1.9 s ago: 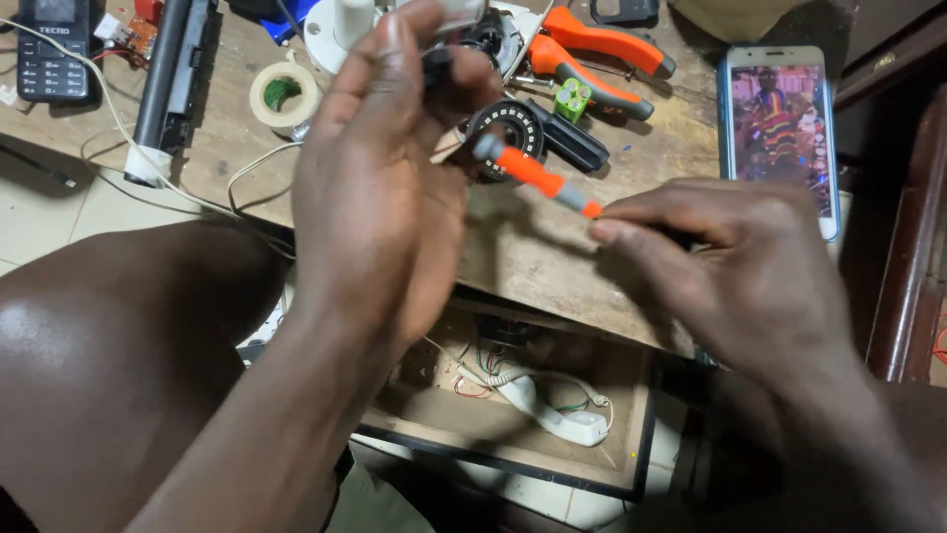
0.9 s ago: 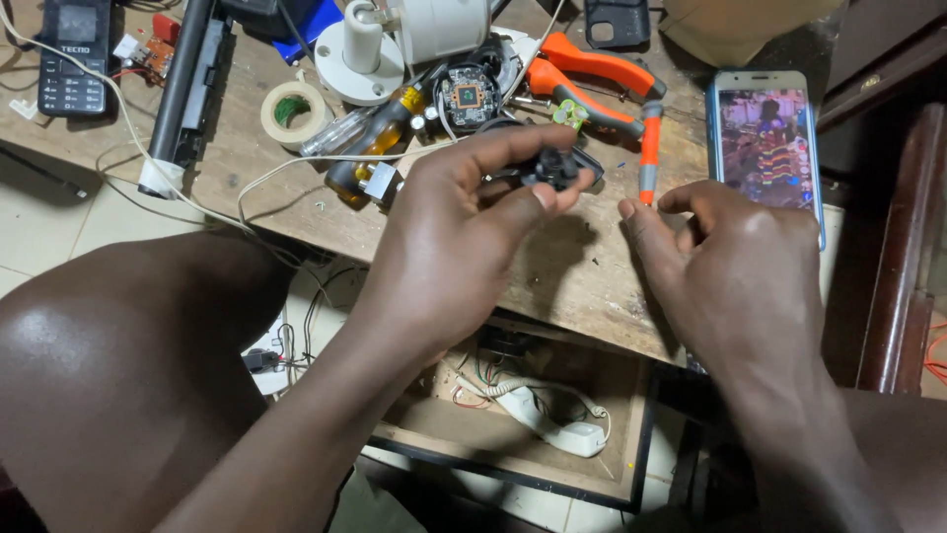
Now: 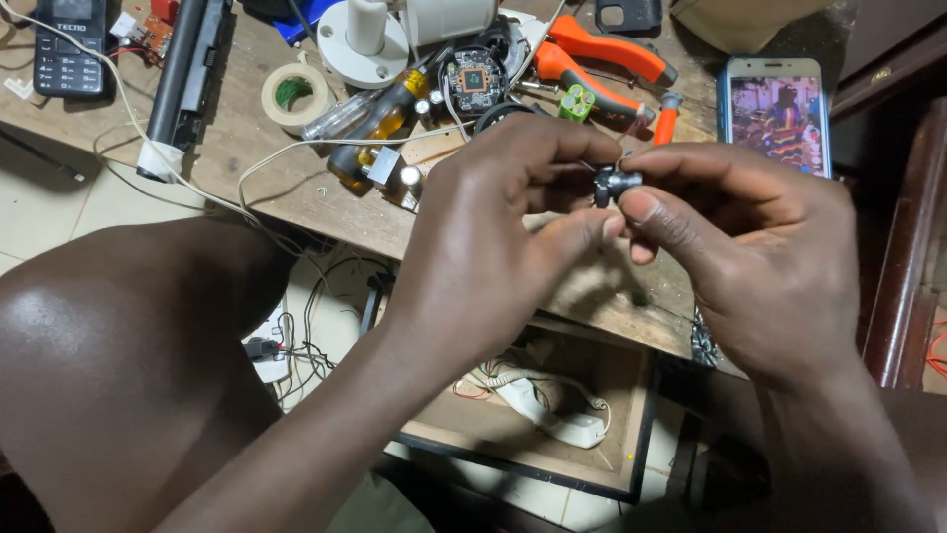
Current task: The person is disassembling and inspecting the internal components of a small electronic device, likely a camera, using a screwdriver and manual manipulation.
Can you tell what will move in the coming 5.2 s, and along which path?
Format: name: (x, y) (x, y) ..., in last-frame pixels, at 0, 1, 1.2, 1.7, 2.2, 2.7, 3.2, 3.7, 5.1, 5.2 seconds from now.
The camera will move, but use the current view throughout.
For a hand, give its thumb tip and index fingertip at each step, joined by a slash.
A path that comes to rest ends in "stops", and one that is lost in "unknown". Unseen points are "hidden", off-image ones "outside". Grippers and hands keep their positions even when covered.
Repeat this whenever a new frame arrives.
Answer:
small black camera lens module with wire: (614, 184) (636, 173) (639, 175) (637, 178) (627, 186) (625, 177) (620, 184) (618, 183) (606, 169) (606, 169)
left hand: (605, 228)/(610, 153) (614, 216)/(607, 139) (616, 219)/(612, 141) (622, 223)/(617, 147) (603, 212)/(617, 169) (596, 191)/(612, 178) (598, 203)/(605, 187) (599, 206)/(600, 191) (579, 190)/(588, 170) (583, 192)/(590, 170)
right hand: (634, 208)/(637, 168) (640, 205)/(641, 159) (641, 208)/(637, 164) (636, 226)/(629, 166) (637, 220)/(641, 170) (627, 218)/(634, 172) (630, 223)/(628, 179) (628, 222)/(625, 181) (607, 222)/(618, 179) (608, 222)/(617, 181)

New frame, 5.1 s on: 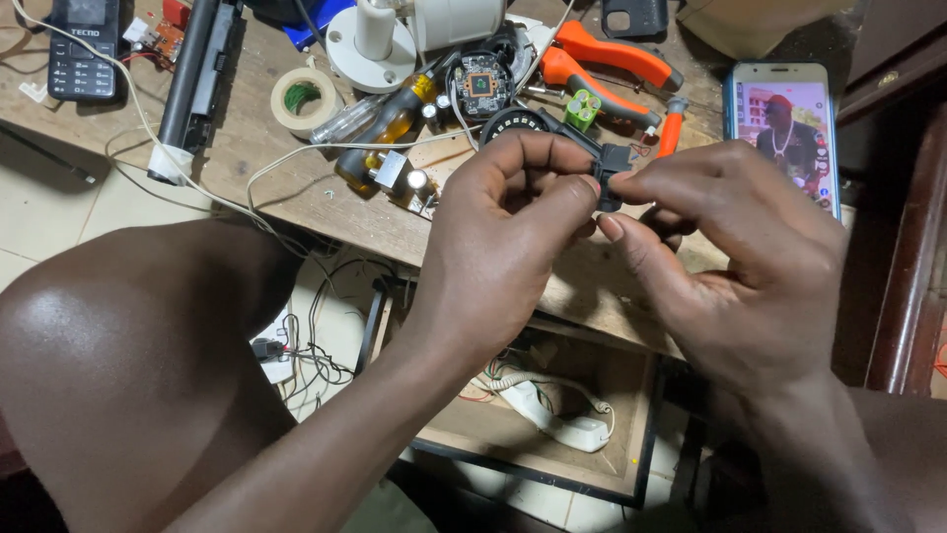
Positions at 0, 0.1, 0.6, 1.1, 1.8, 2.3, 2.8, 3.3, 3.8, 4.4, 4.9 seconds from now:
small black camera lens module with wire: (611, 173) (611, 173) (613, 173) (608, 172) (621, 171) (638, 171) (632, 195) (594, 175) (609, 192) stops
left hand: (584, 194)/(593, 174) (588, 196)/(594, 174) (590, 200)/(595, 176) (587, 195)/(592, 173) (598, 209)/(600, 176) (628, 200)/(617, 193) (607, 178)/(612, 168) (552, 156)/(589, 164) (562, 184)/(601, 178) (565, 193)/(601, 174) (561, 185)/(604, 176)
right hand: (612, 226)/(622, 183) (613, 226)/(622, 185) (612, 228)/(621, 190) (612, 224)/(633, 186) (629, 212)/(665, 164) (639, 204)/(663, 170) (650, 197)/(657, 169) (755, 154)/(739, 122) (716, 155)/(729, 133) (714, 157)/(728, 122) (739, 151)/(734, 120)

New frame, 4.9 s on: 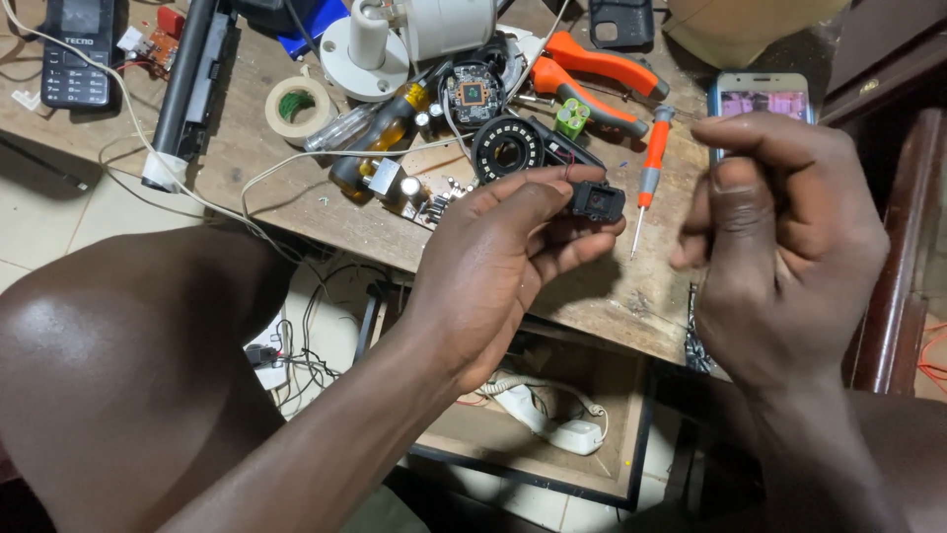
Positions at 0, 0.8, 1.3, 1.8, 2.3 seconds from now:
left hand: (555, 193)/(597, 183) (567, 190)/(590, 174) (579, 194)/(590, 174) (600, 211)/(602, 187) (598, 208)/(603, 189)
right hand: (727, 160)/(722, 130) (841, 170)/(782, 138) (752, 210)/(742, 171) (715, 203)/(715, 177) (703, 203)/(700, 180)

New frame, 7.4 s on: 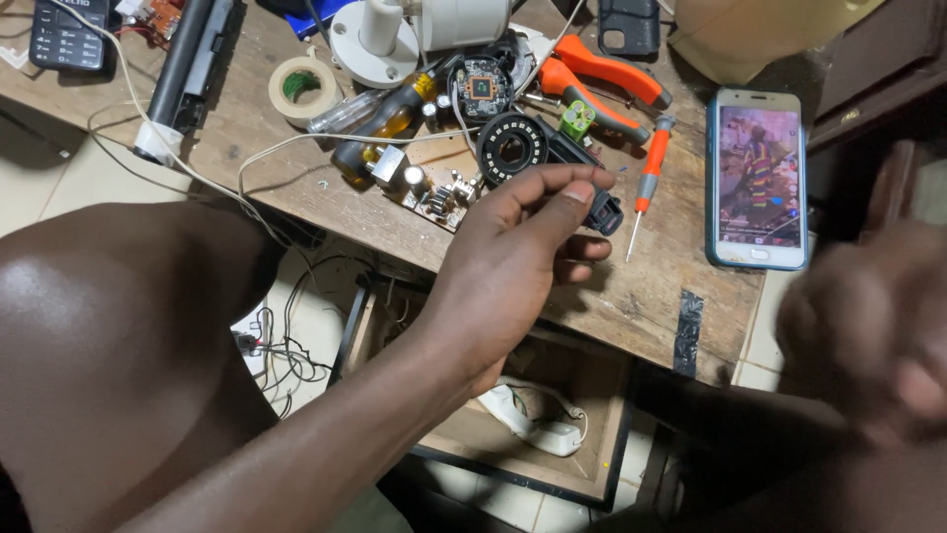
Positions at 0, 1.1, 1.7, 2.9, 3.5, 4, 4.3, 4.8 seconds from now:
small black camera lens module with wire: (602, 212) (660, 273) (653, 259) hidden (639, 238) stops
left hand: (582, 199)/(618, 189) (648, 274)/(670, 259) (640, 247)/(667, 239) (650, 230)/(665, 207) (656, 285)/(655, 192) (656, 286)/(658, 141) (646, 277)/(648, 141) (650, 282)/(645, 160)
right hand: (924, 379)/(916, 374) (715, 205)/(709, 199) (734, 189)/(731, 178) (750, 218)/(767, 192) (777, 218)/(798, 178) (757, 243)/(737, 211) (729, 263)/(740, 233) (690, 276)/(719, 250)

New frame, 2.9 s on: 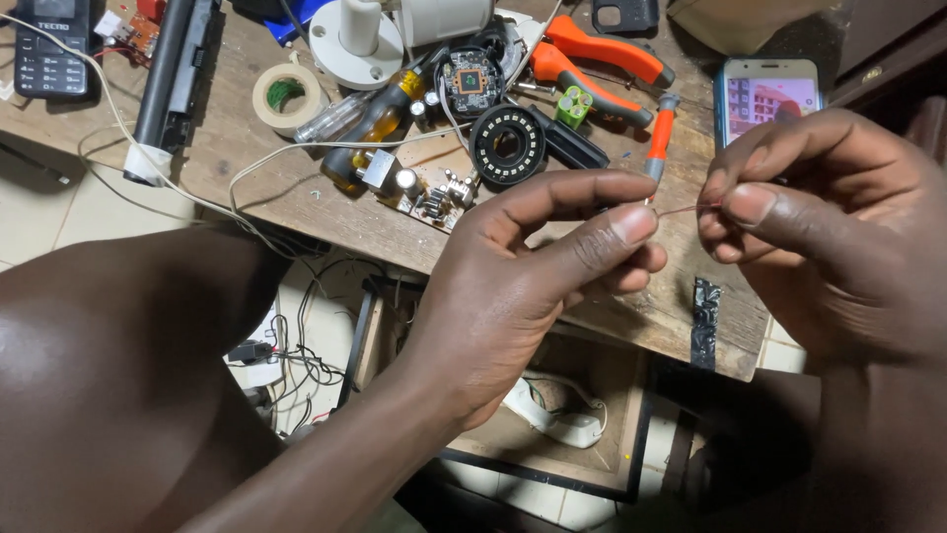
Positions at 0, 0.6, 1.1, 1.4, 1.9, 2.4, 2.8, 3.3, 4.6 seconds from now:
small black camera lens module with wire: hidden (626, 229) (637, 226) (629, 225) (633, 230) (632, 229) (642, 221) (649, 219) (655, 240)
left hand: (634, 223)/(651, 195) (645, 280)/(639, 180) (645, 281)/(637, 124) (634, 272)/(626, 125) (639, 277)/(625, 146) (631, 272)/(620, 198) (648, 273)/(633, 198) (658, 256)/(649, 185) (624, 206)/(663, 267)
right hand: (745, 198)/(761, 169) (774, 196)/(795, 151) (754, 224)/(731, 192) (725, 249)/(734, 216) (684, 265)/(713, 235) (673, 265)/(717, 217) (687, 256)/(733, 174) (695, 248)/(756, 170) (706, 256)/(723, 188)

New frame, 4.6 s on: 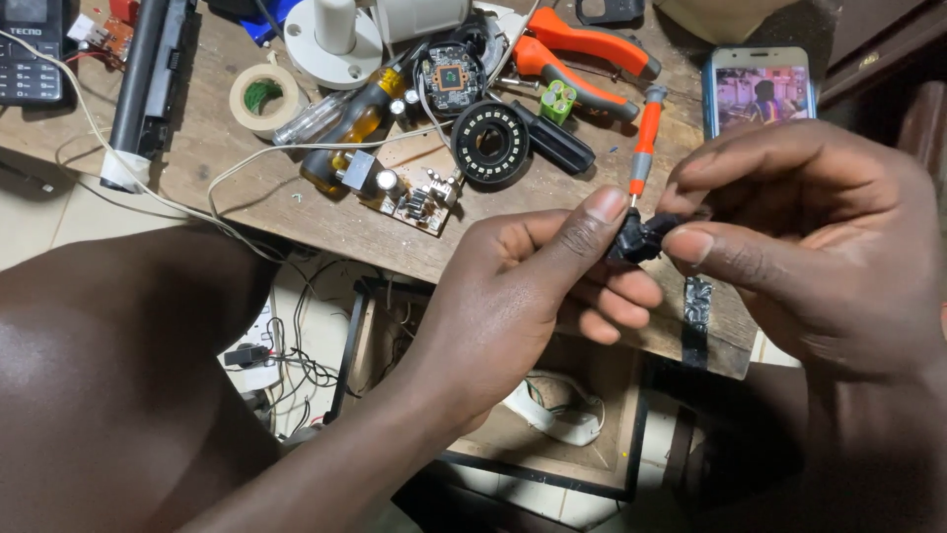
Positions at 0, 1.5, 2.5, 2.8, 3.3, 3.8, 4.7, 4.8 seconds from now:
orange and grey precision screwdriver: (642, 155) (642, 155) (642, 155) (642, 155) (650, 154) (691, 154) (863, 131) (865, 132)
small black camera lens module with wire: (641, 237) (638, 198) (616, 178) (523, 125) (531, 127) (553, 149) (567, 169) (575, 174)
left hand: (606, 204)/(650, 264) (636, 253)/(638, 152) (621, 237)/(625, 132) (521, 162)/(531, 88) (525, 166)/(538, 100) (541, 174)/(552, 130) (532, 169)/(573, 139) (551, 172)/(582, 147)
right hand: (693, 252)/(708, 183) (678, 251)/(704, 213) (636, 241)/(652, 206) (696, 159)/(705, 140) (645, 184)/(664, 140) (690, 184)/(693, 129) (843, 151)/(845, 88) (842, 148)/(849, 91)

